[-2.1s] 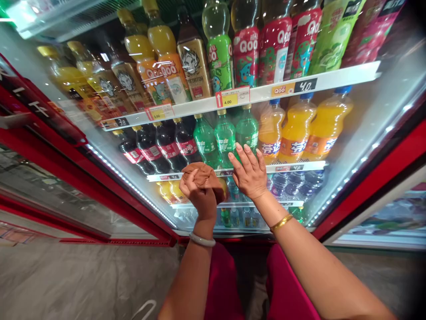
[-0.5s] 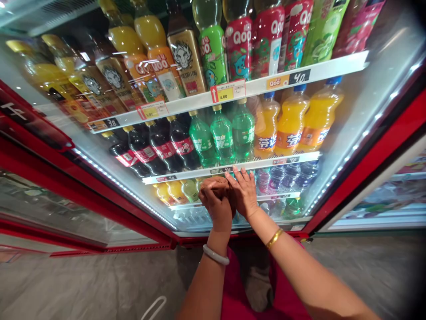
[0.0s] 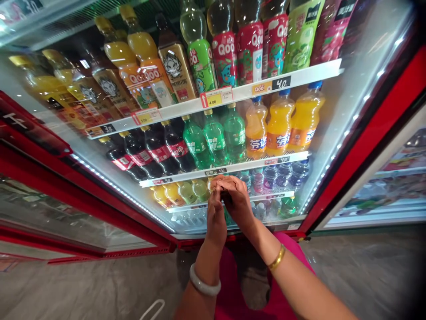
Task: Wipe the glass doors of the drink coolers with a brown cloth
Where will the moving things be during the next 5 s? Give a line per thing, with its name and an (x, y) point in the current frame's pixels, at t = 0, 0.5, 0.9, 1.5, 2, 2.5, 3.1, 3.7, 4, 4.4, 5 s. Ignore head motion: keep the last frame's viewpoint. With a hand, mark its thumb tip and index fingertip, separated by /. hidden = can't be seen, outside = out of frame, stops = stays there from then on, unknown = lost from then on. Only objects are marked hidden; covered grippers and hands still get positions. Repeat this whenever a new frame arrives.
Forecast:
brown cloth: (224, 189) (241, 188) (246, 182) (290, 170) (295, 165) (303, 161) (283, 155) (268, 172) (312, 157) (323, 162) (406, 106)
left hand: (230, 202)/(217, 185) (233, 194)/(219, 178) (237, 193)/(221, 177) (255, 185)/(239, 167) (255, 184)/(240, 168) (257, 185)/(241, 168) (254, 184)/(240, 167) (255, 184)/(240, 167) (270, 182)/(264, 161) (300, 180)/(305, 152) (370, 155)/(380, 114)
right hand: (226, 193)/(220, 184) (250, 190)/(243, 182) (257, 187)/(251, 175) (289, 179)/(291, 162) (292, 176)/(298, 157) (301, 172)/(308, 154) (284, 168)/(284, 150) (278, 180)/(270, 169) (311, 168)/(313, 152) (327, 168)/(326, 153) (406, 114)/(407, 97)

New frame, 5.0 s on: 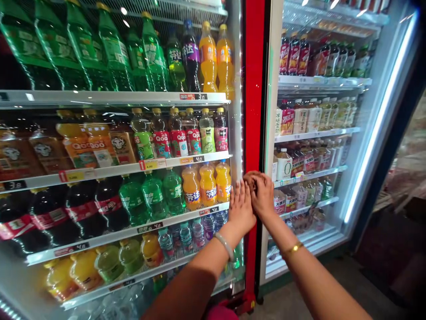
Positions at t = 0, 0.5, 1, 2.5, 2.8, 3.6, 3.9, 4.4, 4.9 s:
brown cloth: (252, 182) (253, 164) (253, 87) (290, 44) (300, 15) outside outside outside outside
left hand: (249, 209)/(246, 185) (251, 191)/(251, 170) (250, 117)/(250, 92) (284, 69)/(293, 39) (310, 41)/(296, 28) outside outside outside outside
right hand: (252, 187)/(252, 178) (250, 169)/(251, 159) (251, 96)/(251, 85) (291, 50)/(292, 35) (303, 33)/(302, 14) outside outside outside unknown

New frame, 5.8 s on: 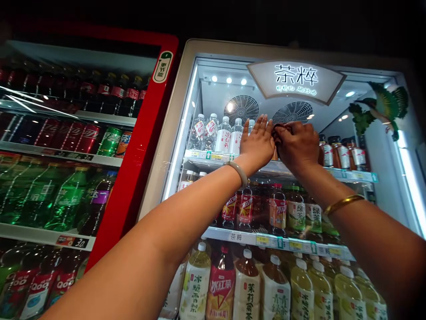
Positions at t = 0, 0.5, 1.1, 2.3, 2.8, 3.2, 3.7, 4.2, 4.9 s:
brown cloth: (282, 136) (285, 141) (298, 153) (324, 151) (361, 150) (382, 157) (407, 173) (424, 192) (396, 214)
left hand: (271, 138)/(271, 122) (272, 140)/(274, 123) (272, 140)/(274, 123) (314, 146)/(308, 128) (345, 150)/(338, 132) (372, 161)/(364, 142) (388, 176)/(387, 156) (396, 199)/(398, 178) (381, 219)/(382, 197)
right hand: (279, 136)/(279, 130) (281, 141)/(282, 133) (297, 155)/(300, 139) (324, 147)/(317, 140) (359, 150)/(355, 139) (382, 159)/(376, 148) (405, 175)/(397, 163) (421, 196)/(414, 181) (393, 215)/(384, 203)

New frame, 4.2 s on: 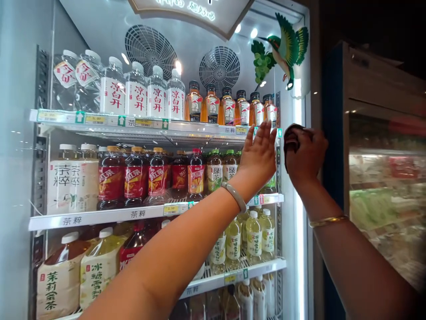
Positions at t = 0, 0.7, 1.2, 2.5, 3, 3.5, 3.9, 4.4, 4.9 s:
brown cloth: (294, 141) (267, 165) (254, 169) (234, 180) (216, 189) (177, 198) (151, 191) (102, 213) (35, 262)
left hand: (271, 151)/(277, 129) (254, 171)/(260, 150) (234, 187)/(240, 163) (199, 195)/(201, 168) (173, 209)/(176, 179) (135, 208)/(129, 177) (86, 207)/(62, 173) (38, 228)/(29, 193) outside
right hand: (290, 145)/(289, 132) (265, 166)/(262, 156) (250, 175)/(250, 164) (231, 183)/(230, 173) (208, 194)/(209, 181) (171, 206)/(172, 192) (147, 196)/(146, 182) (98, 218)/(97, 204) (29, 268)/(27, 258)

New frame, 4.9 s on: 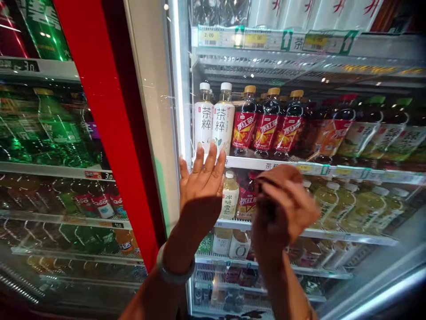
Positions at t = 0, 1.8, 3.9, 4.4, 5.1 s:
brown cloth: (274, 188) (289, 222) hidden hidden (342, 228)
left hand: (217, 177)/(225, 149) (250, 227)/(252, 206) (325, 236)/(323, 215) (327, 228)/(323, 208) (326, 236)/(331, 219)
right hand: (261, 190)/(268, 183) (274, 231)/(277, 228) unknown

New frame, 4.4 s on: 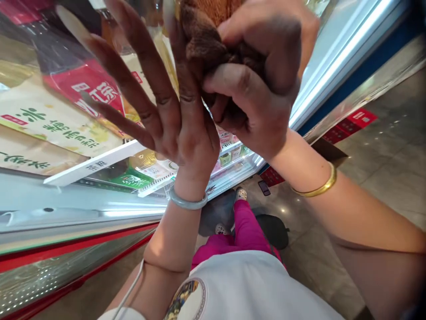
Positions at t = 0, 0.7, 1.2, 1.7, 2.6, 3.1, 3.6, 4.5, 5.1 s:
brown cloth: hidden (212, 57) outside (275, 86) (265, 120) (262, 131) (289, 123) (306, 115) (315, 112)
left hand: (189, 76)/(169, 20) (193, 96)/(154, 19) unknown

